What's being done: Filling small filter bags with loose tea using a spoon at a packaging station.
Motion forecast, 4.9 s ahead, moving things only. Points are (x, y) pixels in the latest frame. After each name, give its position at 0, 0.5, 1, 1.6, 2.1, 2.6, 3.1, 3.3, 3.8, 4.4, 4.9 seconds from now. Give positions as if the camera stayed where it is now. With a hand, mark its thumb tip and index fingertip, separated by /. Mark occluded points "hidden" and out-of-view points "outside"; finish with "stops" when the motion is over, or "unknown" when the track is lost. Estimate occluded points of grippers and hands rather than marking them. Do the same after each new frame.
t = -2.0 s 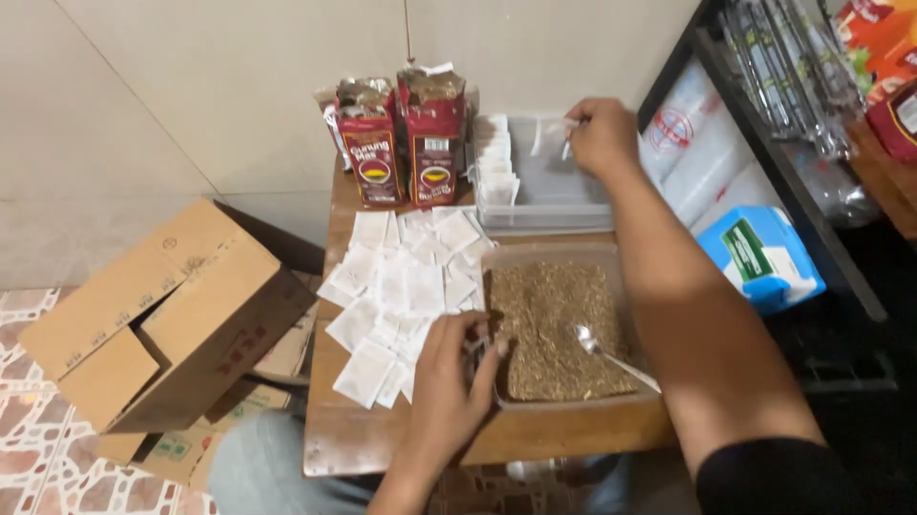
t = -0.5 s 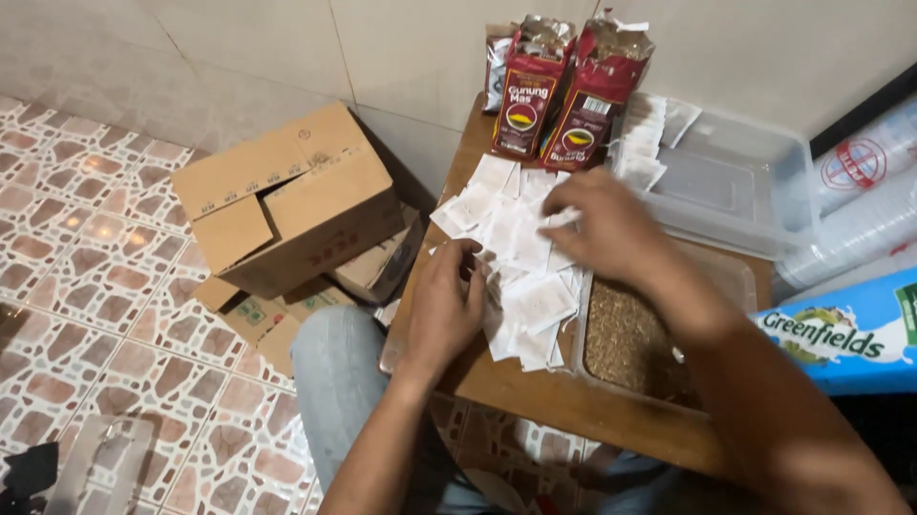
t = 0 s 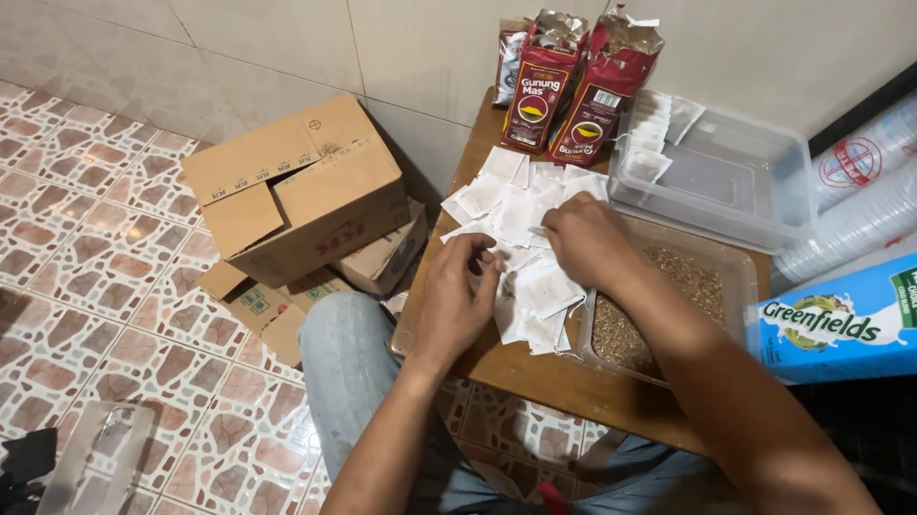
metal spoon: (752, 354) (752, 354) (752, 354) (752, 354) (752, 354) (752, 354) (752, 354) (752, 354) (748, 352) (745, 350) (747, 334)
white drawstring filter bag: (542, 230) (591, 238) (621, 265) (682, 291) (700, 319) (688, 311) (683, 321) (706, 323) (696, 323) (645, 306) (633, 295)
left hand: (497, 266)/(490, 246) (579, 245)/(580, 241) (618, 274)/(612, 267) (685, 315)/(711, 274) (731, 303)/(712, 288) (737, 295)/(695, 293) (724, 304)/(698, 301) (745, 339)/(708, 309) (722, 318)/(693, 309) (691, 300)/(662, 288) (658, 287)/(638, 281)
right hand: (551, 238)/(548, 237) (608, 243)/(606, 222) (648, 273)/(640, 258) (698, 283)/(682, 295) (688, 329)/(682, 330) (705, 331)/(708, 315) (744, 369)/(771, 353) (692, 347)/(708, 337) (696, 343)/(705, 326) (779, 367)/(775, 361) (784, 342)/(754, 335)

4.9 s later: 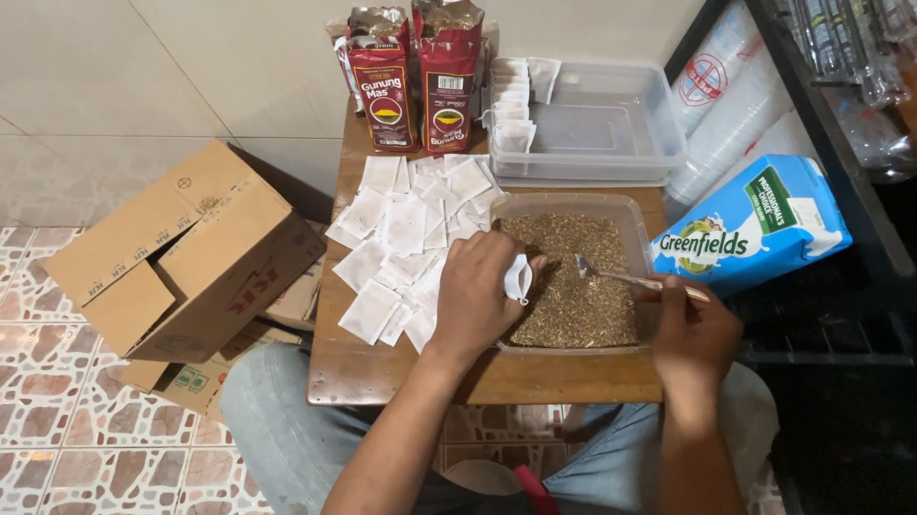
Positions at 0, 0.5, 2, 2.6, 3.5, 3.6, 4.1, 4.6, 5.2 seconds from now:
metal spoon: (639, 282) (681, 292) (681, 269) (648, 304) (662, 273) (661, 268) (662, 259) (671, 266) (657, 288)
white drawstring filter bag: (517, 279) (543, 277) (555, 271) (535, 267) (565, 278) (567, 280) (570, 277) (571, 277) (542, 266)
left hand: (539, 264)/(519, 264) (504, 270)/(531, 262) (545, 267)/(548, 260) (524, 263)/(528, 253) (524, 272)/(553, 259) (527, 272)/(550, 264) (557, 290)/(558, 260) (540, 290)/(560, 262) (512, 267)/(536, 254)
right hand: (672, 280)/(646, 280) (722, 290)/(697, 289) (749, 258)/(710, 264) (690, 295)/(660, 301) (710, 256)/(678, 266) (705, 248)/(671, 266) (701, 232)/(663, 281) (721, 242)/(680, 285) (702, 283)/(671, 293)

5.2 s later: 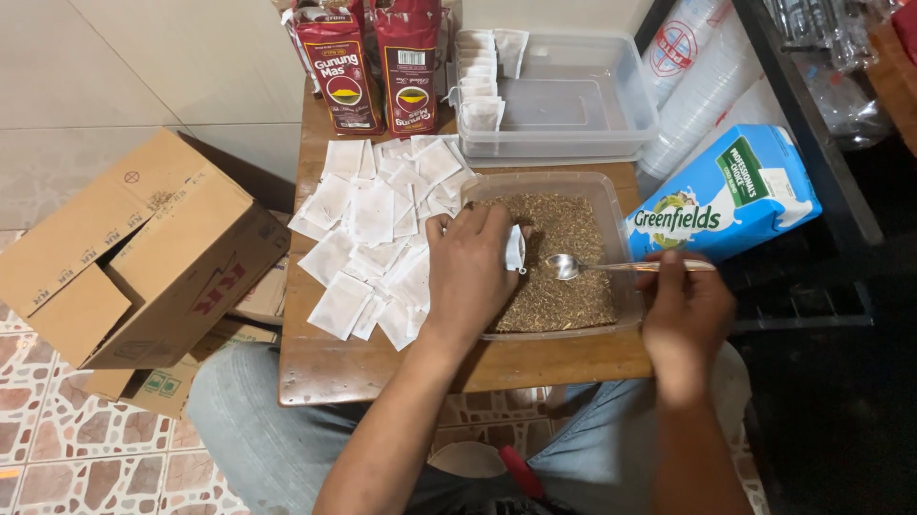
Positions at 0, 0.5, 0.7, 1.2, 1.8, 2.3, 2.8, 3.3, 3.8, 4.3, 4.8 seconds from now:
metal spoon: (630, 266) (644, 266) (662, 256) (635, 246) (635, 232) (669, 235) (622, 269) (665, 247) (635, 235) (640, 235) (653, 242)
white drawstring filter bag: (514, 249) (514, 251) (522, 257) (538, 267) (538, 261) (523, 253) (515, 250) (533, 258) (542, 270) (541, 266) (520, 256)
left hand: (483, 251)/(508, 237) (484, 242)/(506, 234) (478, 255)/(507, 247) (497, 259)/(524, 254) (510, 273)/(525, 250) (534, 235)/(518, 249) (520, 241)/(508, 241) (489, 256)/(520, 243) (519, 286)/(529, 257) (522, 282)/(530, 254) (551, 242)/(524, 260)
right hand: (676, 258)/(645, 270) (681, 255)/(654, 258) (703, 239)/(675, 251) (675, 218)/(642, 260) (677, 194)/(646, 240) (741, 209)/(699, 228) (662, 257)/(636, 269) (709, 227)/(673, 244) (680, 198)/(656, 253) (690, 198)/(658, 247) (707, 221)/(676, 243)

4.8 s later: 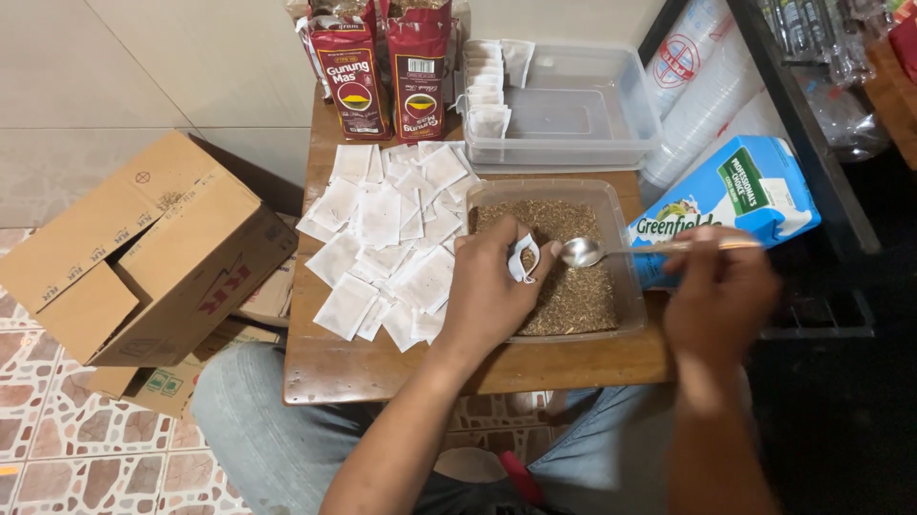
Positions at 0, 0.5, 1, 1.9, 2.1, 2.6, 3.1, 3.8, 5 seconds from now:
metal spoon: (655, 248) (631, 277) (662, 259) (625, 228) (624, 228) (626, 231) (650, 250) (677, 257) (642, 276)
white drawstring filter bag: (524, 259) (518, 257) (539, 264) (543, 263) (544, 264) (543, 261) (506, 248) (525, 257) (530, 250)
left hand: (555, 246)/(528, 263) (533, 251)/(514, 245) (502, 262)/(526, 249) (542, 263)/(543, 253) (541, 268)/(544, 253) (553, 257)/(544, 255) (546, 234)/(520, 248) (544, 245)/(528, 249) (558, 263)/(539, 229)
right hand: (708, 228)/(678, 249) (670, 267)/(642, 276) (709, 242)/(674, 254) (663, 197)/(656, 228) (664, 197)/(656, 216) (668, 203)/(660, 225) (700, 233)/(673, 247) (723, 239)/(694, 255) (683, 276)/(663, 280)

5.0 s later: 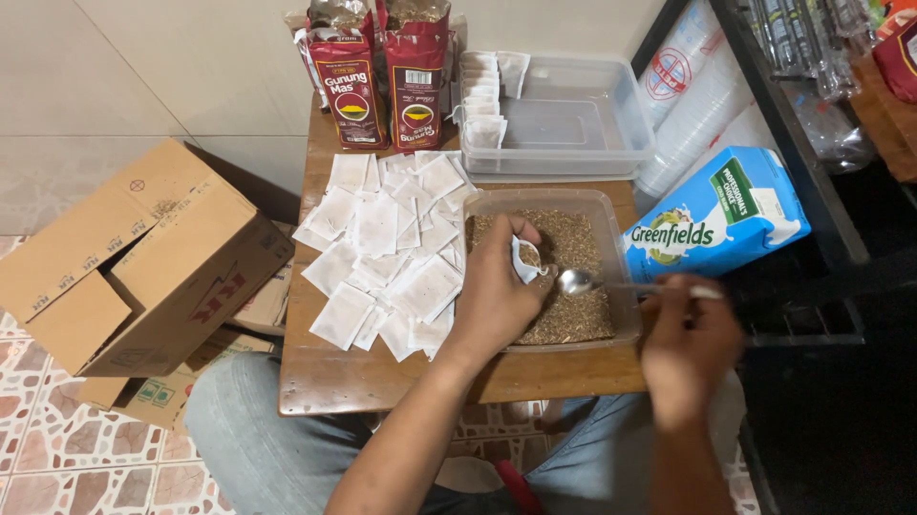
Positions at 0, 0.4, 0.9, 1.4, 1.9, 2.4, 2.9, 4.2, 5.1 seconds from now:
metal spoon: (636, 288) (621, 309) (590, 301) (590, 301) (590, 301) (590, 301) (617, 305) (656, 235) (617, 305)
white drawstring filter bag: (526, 260) (530, 255) (552, 248) (578, 244) (576, 254) (567, 264) (536, 261) (539, 263) (521, 258)
left hand: (553, 273)/(534, 240) (559, 277)/(534, 232) (554, 274)/(550, 228) (545, 256)/(547, 237) (564, 239)/(567, 238) (571, 278)/(577, 247) (522, 271)/(531, 254) (512, 266)/(517, 255) (562, 267)/(545, 272)
right hand: (676, 286)/(657, 289) (659, 304)/(690, 285) (562, 262)/(566, 252) (611, 245)/(617, 244) (605, 252)/(604, 248) (593, 260)/(594, 259) (646, 317)/(649, 322) (709, 218)/(667, 254) (652, 304)/(662, 293)

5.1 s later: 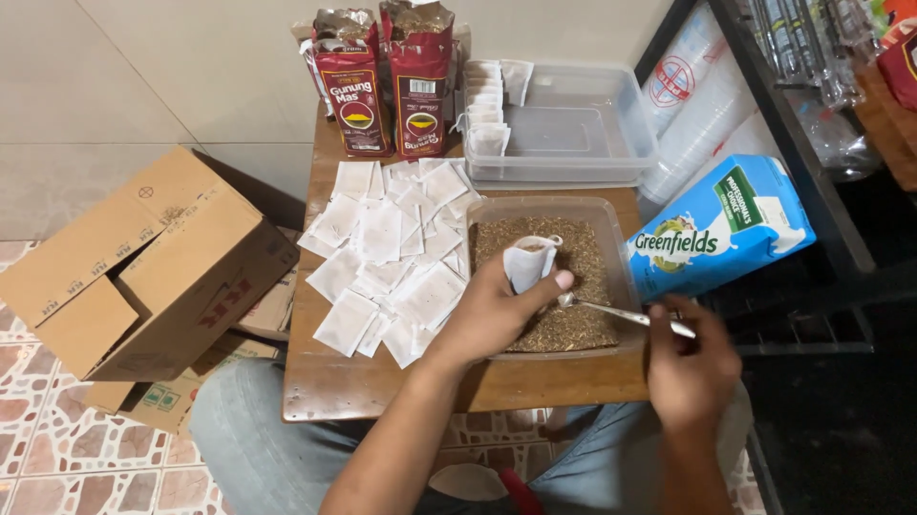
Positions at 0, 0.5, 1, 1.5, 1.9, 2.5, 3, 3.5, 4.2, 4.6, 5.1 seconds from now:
white drawstring filter bag: (527, 266) (573, 289) (572, 278) (570, 273) (574, 263) (567, 277) (563, 257) (583, 265) (586, 271) (569, 281) (571, 277)
left hand: (568, 275)/(551, 280) (598, 312)/(590, 286) (562, 264)/(568, 257) (550, 254)/(554, 250) (552, 255)/(561, 248) (558, 256)/(559, 258) (577, 277)/(565, 251) (572, 268)/(576, 243) (573, 260)/(575, 260) (562, 257)/(558, 258) (568, 263)/(570, 261)
right hand: (659, 312)/(669, 301) (599, 279)/(592, 276) (592, 276)/(593, 273) (596, 266)/(592, 264) (600, 261)/(600, 258) (587, 275)/(580, 259) (594, 262)/(591, 241) (601, 249)/(597, 240) (604, 268)/(599, 261) (577, 275)/(575, 254) (576, 269)/(573, 254)

